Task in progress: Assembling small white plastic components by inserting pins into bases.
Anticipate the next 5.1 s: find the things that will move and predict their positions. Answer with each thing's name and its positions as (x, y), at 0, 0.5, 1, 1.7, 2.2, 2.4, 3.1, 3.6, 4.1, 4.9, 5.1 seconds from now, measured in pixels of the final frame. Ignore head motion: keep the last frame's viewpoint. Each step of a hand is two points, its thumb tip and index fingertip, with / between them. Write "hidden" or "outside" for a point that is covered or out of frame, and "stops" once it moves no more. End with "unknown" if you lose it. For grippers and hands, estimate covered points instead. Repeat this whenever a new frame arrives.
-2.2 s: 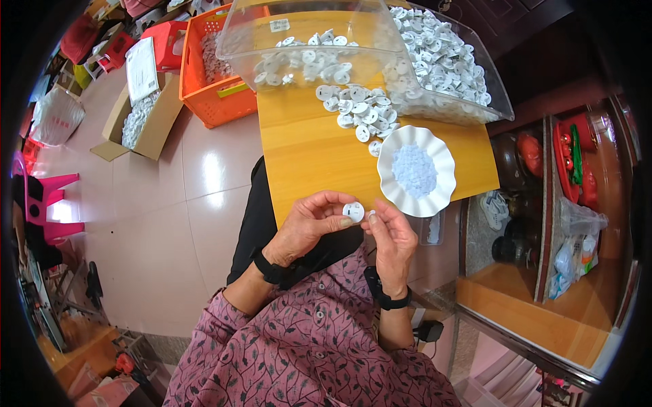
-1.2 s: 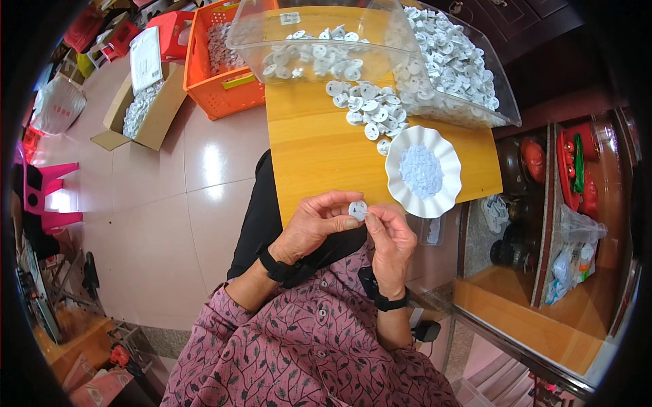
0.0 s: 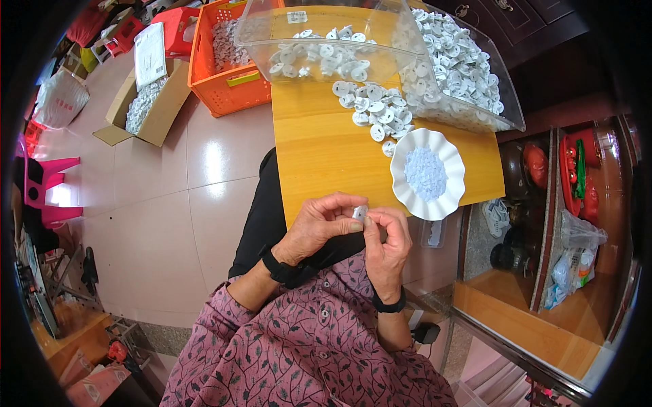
white round plastic base: (360, 213) (356, 209) (356, 210) (354, 205) (316, 37) hidden hidden hidden hidden hidden hidden
white round plastic base: (378, 132) (378, 132) (378, 132) (378, 132) (378, 132) (378, 132) (373, 137) (370, 153) (366, 171) (366, 203) (364, 208)
left hand: (357, 226)/(365, 203) (352, 218)/(358, 198) (353, 221)/(359, 201) (348, 211)/(356, 194) (315, 37)/(314, 35) (314, 33)/(305, 27) (373, 147)/(375, 132) (372, 156)/(367, 149) (364, 177)/(369, 162) (361, 208)/(361, 200) (361, 218)/(364, 193)
right hand: (369, 219)/(372, 216) (365, 221)/(369, 214) (366, 218)/(370, 215) (368, 217)/(368, 215) (373, 224)/(375, 222) (391, 219)/(394, 216) (392, 204)/(409, 192) (394, 200)/(403, 190) (401, 203)/(403, 200) (385, 216)/(383, 209) (383, 217)/(383, 210)

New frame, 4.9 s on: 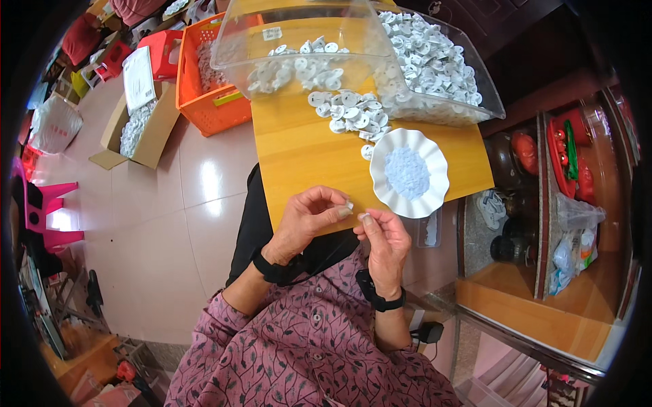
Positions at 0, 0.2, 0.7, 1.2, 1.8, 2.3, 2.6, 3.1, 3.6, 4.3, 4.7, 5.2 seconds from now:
left hand: (343, 212)/(343, 204) (344, 222)/(346, 197) (343, 224)/(346, 202) (345, 228)/(348, 203) (349, 233)/(350, 209) (348, 231)/(349, 207) (349, 230)/(354, 210) (340, 215)/(346, 202) (338, 217)/(351, 201) (337, 223)/(349, 208) stops
right hand: (368, 218)/(367, 211) (366, 219)/(365, 212) (361, 223)/(361, 216) (361, 223)/(360, 218) (357, 227)/(360, 223) (362, 226)/(362, 222) (358, 226)/(359, 221) (362, 223)/(362, 219) (359, 220)/(362, 217) (357, 223)/(360, 219) stops

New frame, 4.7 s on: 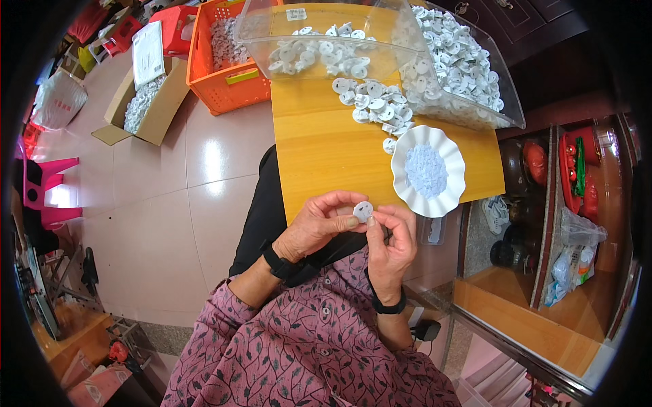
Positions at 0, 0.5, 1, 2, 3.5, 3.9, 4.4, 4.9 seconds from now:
white round plastic base: (363, 211) (362, 211) (363, 212) (362, 210) (302, 36) hidden hidden hidden
white round plastic base: (360, 115) (360, 115) (360, 115) (360, 115) (360, 115) (360, 115) (363, 120) (366, 140)
left hand: (354, 219)/(364, 198) (355, 222)/(364, 199) (356, 225)/(362, 202) (358, 221)/(362, 202) (302, 35)/(303, 31) (342, 86)/(343, 84) (364, 127)/(362, 118) (359, 151)/(357, 140)
right hand: (372, 221)/(377, 217) (371, 220)/(377, 216) (368, 220)/(373, 218) (370, 218)/(374, 214) (376, 222)/(377, 218) (406, 203)/(412, 194) (396, 199)/(411, 187) (398, 201)/(402, 193)

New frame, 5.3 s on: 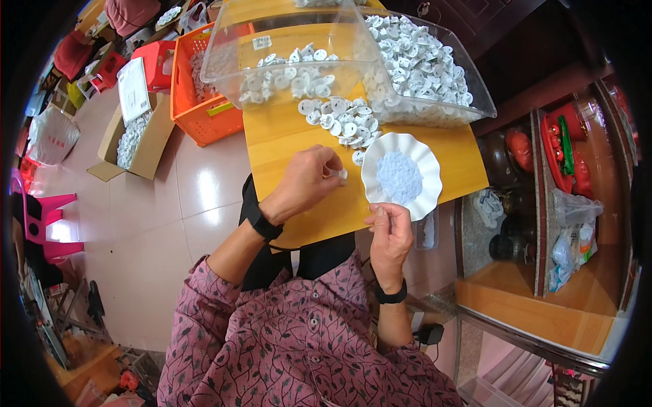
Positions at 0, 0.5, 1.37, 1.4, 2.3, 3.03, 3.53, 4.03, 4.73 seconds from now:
white round plastic base: (340, 174) (338, 208) (336, 217) (336, 217) (338, 222) (335, 223) (335, 223) (336, 223) (333, 229)
left hand: (340, 179)/(335, 169) (329, 204)/(342, 195) (324, 220)/(335, 204) (324, 221)/(335, 204) (331, 234)/(340, 212) (328, 233)/(337, 211) (328, 234)/(336, 210) (330, 235)/(337, 211) (331, 240)/(340, 219)
right hand: (380, 211)/(381, 206) (367, 222)/(365, 213) (346, 230)/(361, 208) (346, 230)/(361, 208) (344, 233)/(359, 208) (346, 235)/(357, 210) (345, 234)/(357, 209) (344, 233)/(356, 208) (341, 234)/(350, 212)

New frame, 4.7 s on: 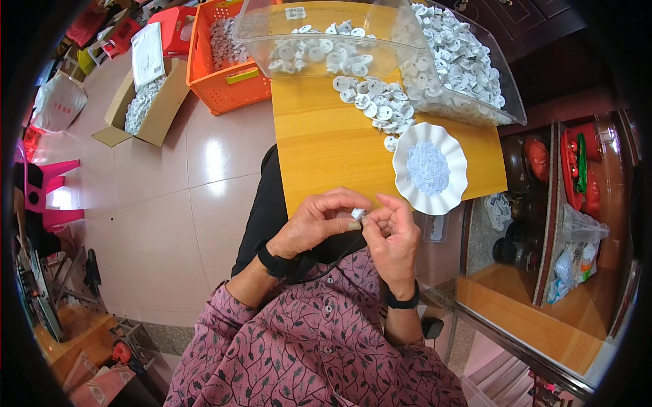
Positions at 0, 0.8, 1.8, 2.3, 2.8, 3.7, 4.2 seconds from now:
white round plastic base: (359, 214) (359, 212) (357, 206) (322, 41) hidden hidden hidden
left hand: (356, 225)/(367, 204) (357, 222)/(365, 199) (354, 216)/(362, 195) (320, 47)/(321, 42) (334, 69)/(332, 63) (338, 105)/(341, 88) (341, 99)/(340, 87)
right hand: (366, 220)/(378, 198) (367, 215)/(370, 218) (368, 213)/(366, 216) (361, 222)/(364, 222) (366, 223)/(369, 222) (397, 190)/(408, 179) (399, 195)/(403, 190)

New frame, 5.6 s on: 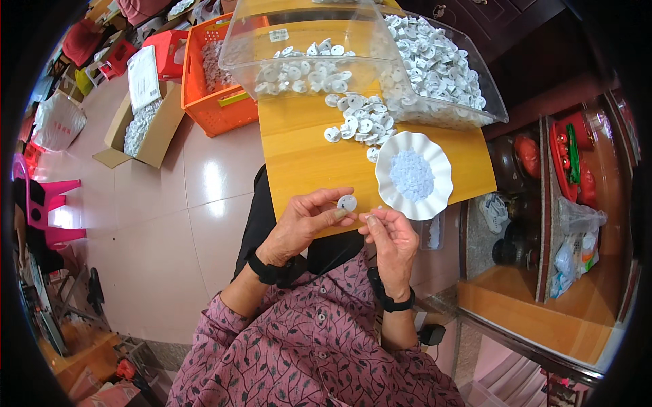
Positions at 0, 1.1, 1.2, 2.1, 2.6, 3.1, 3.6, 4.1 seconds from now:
white round plastic base: (346, 203) (347, 216) (346, 216) (346, 215) (346, 217) (344, 215) stops
left hand: (342, 211)/(349, 192) (342, 224)/(352, 197) (342, 224)/(351, 196) (340, 223)/(348, 200) (343, 227)/(350, 204) (338, 220)/(346, 200) (340, 222)/(346, 206) (333, 213)/(344, 201)
right hand: (373, 218)/(373, 211) (359, 219)/(362, 217) (359, 219)/(362, 217) (356, 220)/(359, 216) stops

